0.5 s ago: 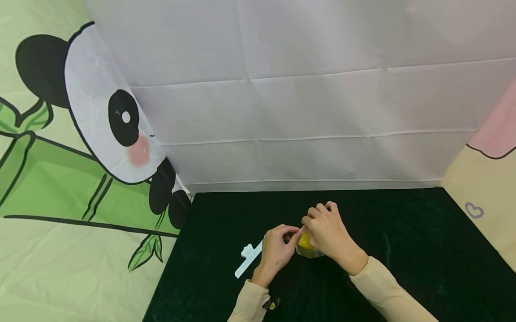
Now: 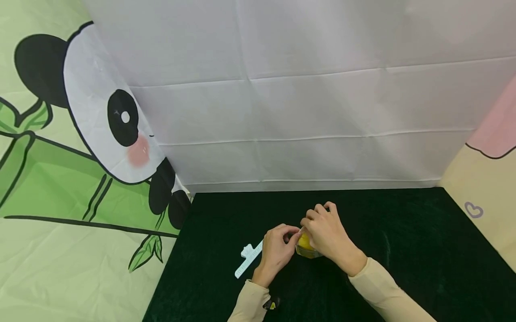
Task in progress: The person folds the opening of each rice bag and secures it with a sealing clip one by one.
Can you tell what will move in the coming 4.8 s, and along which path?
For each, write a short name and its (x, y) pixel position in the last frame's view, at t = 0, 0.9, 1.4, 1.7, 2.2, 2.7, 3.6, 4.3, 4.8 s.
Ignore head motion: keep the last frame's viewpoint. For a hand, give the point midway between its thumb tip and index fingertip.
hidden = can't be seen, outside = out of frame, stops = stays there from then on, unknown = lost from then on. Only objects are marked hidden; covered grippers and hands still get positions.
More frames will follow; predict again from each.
yellow and white rice bag: (308, 244) (308, 245) (310, 241) (312, 237) (314, 234) (313, 236) (309, 246) (312, 240) (313, 239)
left hand: (293, 231) (293, 232) (284, 232) (273, 232) (253, 237) (246, 244) (240, 250) (243, 248) (245, 249)

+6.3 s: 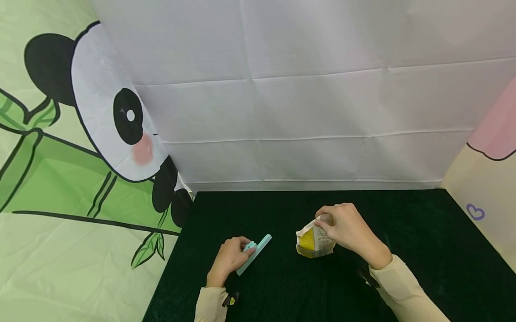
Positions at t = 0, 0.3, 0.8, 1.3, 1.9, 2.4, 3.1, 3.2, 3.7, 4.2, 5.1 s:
light blue sealing clip: (254, 252) (254, 252) (254, 251) (254, 247) (255, 244) (257, 242) (260, 240) (260, 240) (263, 239) (268, 239) (273, 239)
left hand: (247, 246) (246, 246) (246, 244) (246, 240) (246, 238) (247, 235) (249, 234) (249, 234) (252, 233) (255, 234) (261, 234)

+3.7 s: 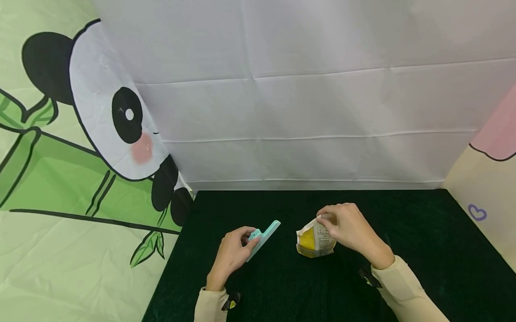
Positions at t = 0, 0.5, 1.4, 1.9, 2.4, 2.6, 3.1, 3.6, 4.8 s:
light blue sealing clip: (262, 239) (267, 239) (272, 239) (274, 239) (277, 238) (278, 237) (282, 235) (285, 233) (291, 229)
left hand: (251, 233) (254, 234) (260, 234) (262, 233) (264, 230) (264, 229) (267, 228) (271, 227) (277, 223)

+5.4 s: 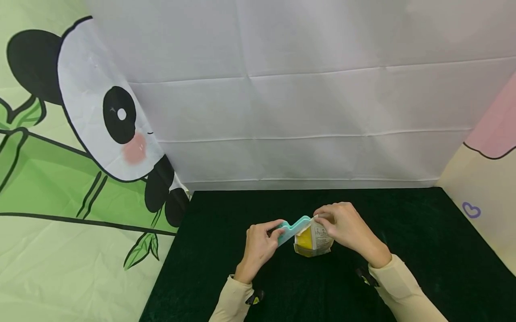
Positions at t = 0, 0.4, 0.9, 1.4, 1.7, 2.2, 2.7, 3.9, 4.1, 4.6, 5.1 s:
yellow and white rice bag: (313, 239) (313, 239) (313, 239) (310, 245) (307, 250) (307, 250) (310, 246) stops
left hand: (277, 224) (279, 225) (281, 225) (280, 231) stops
right hand: (308, 219) (309, 219) (308, 219) (305, 225) (302, 229) (302, 229) (305, 225) (314, 236) (314, 237) (314, 242) (314, 242)

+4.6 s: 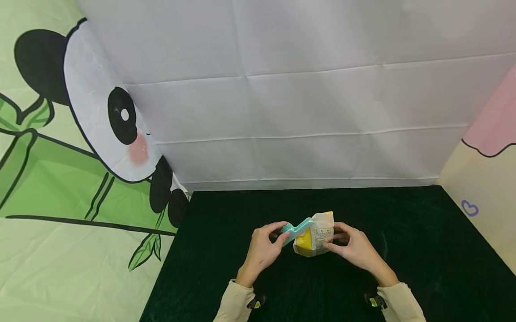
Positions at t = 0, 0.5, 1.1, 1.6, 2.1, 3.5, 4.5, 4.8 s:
light blue sealing clip: (296, 231) (297, 229) (301, 226) (306, 220) (306, 216) (307, 221) stops
yellow and white rice bag: (314, 236) (315, 234) (318, 231) (320, 226) (320, 223) (318, 229) stops
left hand: (282, 228) (284, 227) (288, 225) (292, 219) (293, 215) (292, 218) stops
right hand: (318, 233) (318, 233) (320, 230) (322, 225) (323, 221) (320, 228) stops

